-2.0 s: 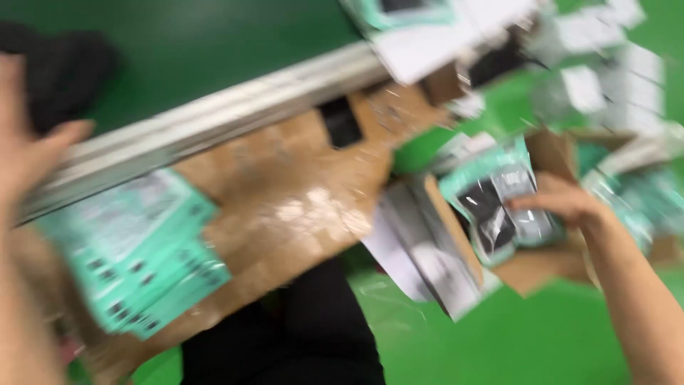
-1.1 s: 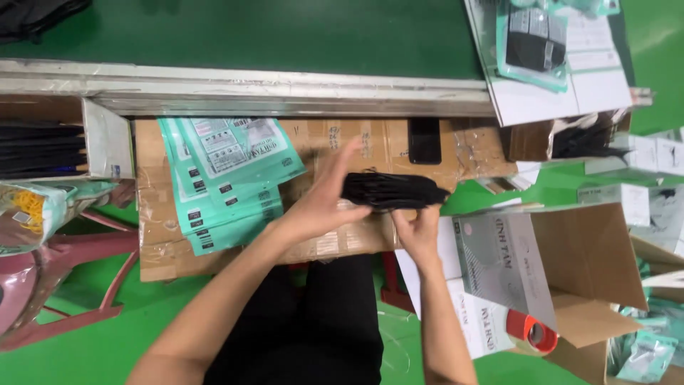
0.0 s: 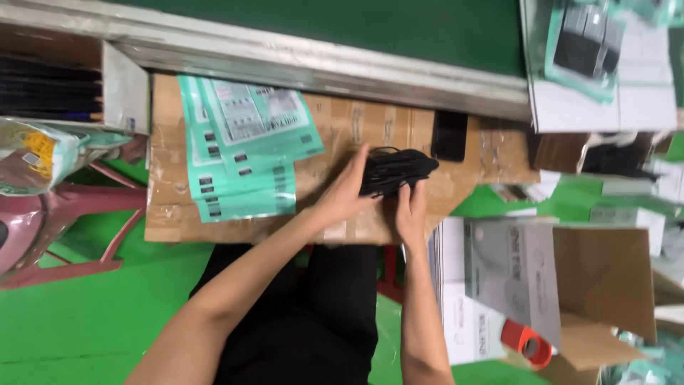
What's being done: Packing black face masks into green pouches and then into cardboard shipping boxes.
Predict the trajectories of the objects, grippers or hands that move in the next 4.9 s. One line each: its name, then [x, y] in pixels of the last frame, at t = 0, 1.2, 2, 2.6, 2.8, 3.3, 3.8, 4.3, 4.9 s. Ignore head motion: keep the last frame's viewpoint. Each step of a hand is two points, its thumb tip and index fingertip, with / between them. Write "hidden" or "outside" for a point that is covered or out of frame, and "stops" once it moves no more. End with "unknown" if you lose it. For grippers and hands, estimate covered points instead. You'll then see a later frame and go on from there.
stack of black face masks: [397, 171] [343, 184] [350, 153] [371, 219] [380, 227] [381, 183] [391, 73] [394, 99] hidden
green mask pouch: [260, 120] [349, 102] [355, 148] [391, 212] [397, 217] [394, 169] [408, 54] [411, 85] [370, 202]
filled green mask pouch: outside outside outside outside outside outside [486, 101] [475, 149] [398, 192]
filled green mask pouch: [585, 48] [585, 48] [585, 48] [585, 48] [585, 48] [585, 48] [585, 48] [493, 79] [406, 167]
left hand: [376, 196]/[362, 136] [307, 170]/[295, 150] [376, 242]/[382, 227] [358, 165]/[357, 169] [375, 175]/[369, 181] [380, 190]/[379, 171] [381, 76]/[398, 80] [399, 122]/[405, 106] [365, 211]/[358, 157]
right hand: [401, 191]/[408, 170] [360, 169]/[369, 154] [382, 185]/[386, 176] [455, 193]/[452, 191] [450, 187]/[445, 190] [501, 74]/[512, 59] [462, 140]/[465, 114] [506, 123]/[511, 100] [381, 221]/[423, 184]

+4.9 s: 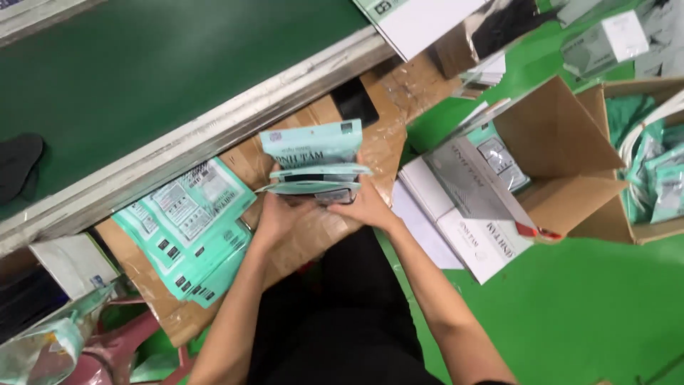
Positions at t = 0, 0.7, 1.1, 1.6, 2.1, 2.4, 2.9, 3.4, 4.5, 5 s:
green mask pouch: [312, 190] [553, 191] [500, 181] [458, 186] hidden hidden hidden hidden hidden hidden
filled green mask pouch: outside outside outside outside outside outside [503, 130] [512, 140] stops
stack of black face masks: hidden hidden outside outside outside outside [112, 53] [275, 178] [345, 139] [340, 136]
left hand: [315, 199]/[283, 155] [323, 211]/[324, 173] [201, 231]/[190, 208] outside outside [50, 169]/outside [140, 85]/[109, 34] [277, 178]/[285, 148] [296, 146]/[300, 133] [295, 143]/[296, 136]
right hand: [331, 201]/[355, 144] [568, 197]/[563, 180] [494, 168]/[513, 154] [462, 34]/[469, 20] outside outside [511, 153]/[535, 128] [314, 174]/[311, 104] [381, 146]/[387, 134] [366, 144]/[369, 122]

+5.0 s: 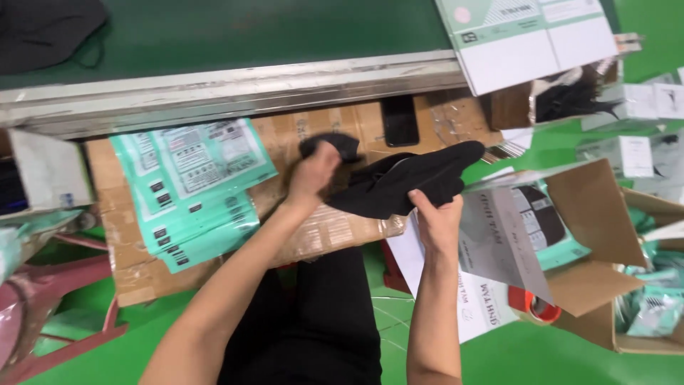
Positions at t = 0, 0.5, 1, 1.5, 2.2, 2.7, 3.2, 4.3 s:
stack of black face masks: [401, 180] [366, 173] [351, 197] [348, 190] [272, 198] [278, 208] [290, 190] [285, 236]
green mask pouch: [214, 160] [214, 160] [214, 160] [214, 160] [202, 145] [241, 150] [258, 147] [304, 218]
left hand: [338, 164]/[340, 158] [352, 191]/[342, 159] [350, 223]/[327, 148] [344, 203]/[321, 148] [234, 182]/[237, 174] [261, 194]/[257, 193] [281, 192]/[273, 179] [316, 219]/[301, 178]
right hand: [414, 192]/[423, 173] [376, 202]/[418, 141] [347, 216]/[384, 152] [365, 206]/[374, 165] [311, 171]/[310, 161] [297, 189]/[311, 182] [325, 184]/[349, 159] [340, 224]/[346, 212]

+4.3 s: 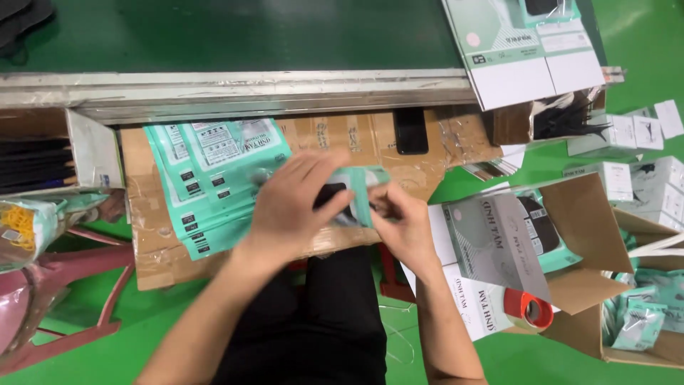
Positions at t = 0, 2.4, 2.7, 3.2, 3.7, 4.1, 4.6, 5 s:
stack of black face masks: [333, 198] [283, 150] [370, 234] [558, 294] hidden hidden hidden hidden
green mask pouch: [337, 195] [281, 126] [368, 219] [565, 280] [534, 220] stops
filled green mask pouch: [547, 9] [432, 95] [479, 218] hidden hidden hidden hidden hidden
stack of empty green pouches: [212, 187] [212, 187] [212, 187] [212, 187] [215, 189] [212, 163] [159, 133] [159, 133]
green mask pouch: hidden hidden [235, 164] [235, 164] [235, 164] [208, 125] [161, 93] [161, 93]
left hand: [351, 192]/[342, 155] [268, 192]/[268, 164] [354, 245]/[337, 200] [385, 280]/[383, 220] [204, 212]/[178, 182] [169, 137]/[140, 120] outside outside
right hand: [363, 206]/[369, 196] [421, 151]/[426, 127] [405, 272]/[440, 209] [585, 295]/[584, 277] [567, 235]/[570, 224] [251, 135]/[259, 118] [303, 158]/[306, 143] [321, 163]/[318, 154]

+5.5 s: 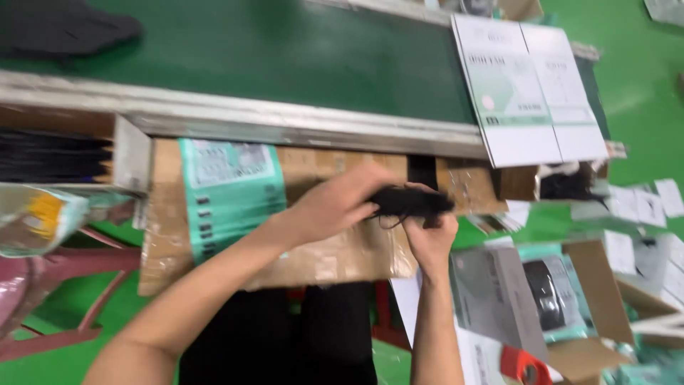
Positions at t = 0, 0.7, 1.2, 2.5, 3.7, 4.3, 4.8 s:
stack of black face masks: [411, 202] [375, 218] [373, 213] [340, 251] [453, 291] [433, 311] [453, 317]
green mask pouch: [232, 171] [232, 171] [232, 171] [330, 181] [513, 293] [486, 305] [504, 306]
left hand: [376, 215]/[400, 195] [357, 238]/[353, 191] [356, 229]/[345, 180] [294, 218]/[270, 183] [451, 258]/[455, 254] [449, 265]/[447, 268] [460, 268]/[465, 263]
right hand: [398, 216]/[418, 190] [356, 245]/[405, 192] [387, 231]/[394, 216] [361, 230]/[370, 226] [501, 305]/[518, 296] [482, 295]/[480, 299] [487, 330]/[498, 307]

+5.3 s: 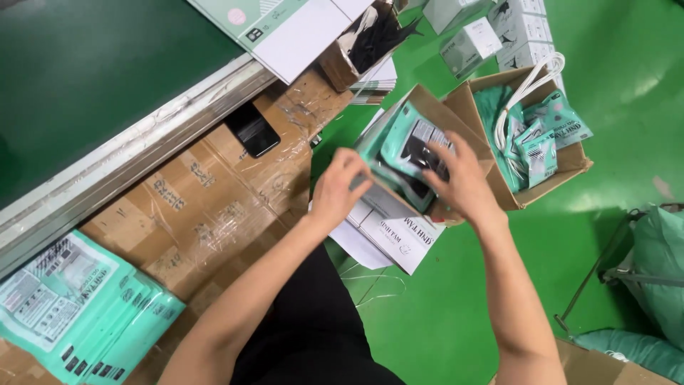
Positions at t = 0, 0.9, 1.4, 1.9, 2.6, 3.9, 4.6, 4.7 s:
stack of black face masks: [422, 153] [420, 174] hidden hidden hidden hidden hidden hidden
green mask pouch: [419, 148] [454, 136] [454, 136] hidden hidden hidden hidden hidden
white printed cardboard box: [417, 160] [408, 180] [402, 186] [403, 167] [398, 187] stops
red tape dispenser: [448, 203] [448, 203] [448, 203] [448, 203] hidden [452, 193] [432, 213] [431, 214]
left hand: [367, 189]/[365, 164] [417, 199]/[424, 175] [414, 213]/[431, 183] [382, 175]/[354, 129] [378, 180]/[380, 150] [389, 175]/[393, 147] [365, 185]/[360, 189] [357, 196]/[347, 190]
right hand: [426, 175]/[430, 144] [465, 208]/[463, 189] [433, 145]/[422, 133] [409, 162]/[407, 152] [426, 10]/[427, 16] [482, 188]/[472, 199] [451, 205]/[452, 212] [447, 203]/[450, 212]

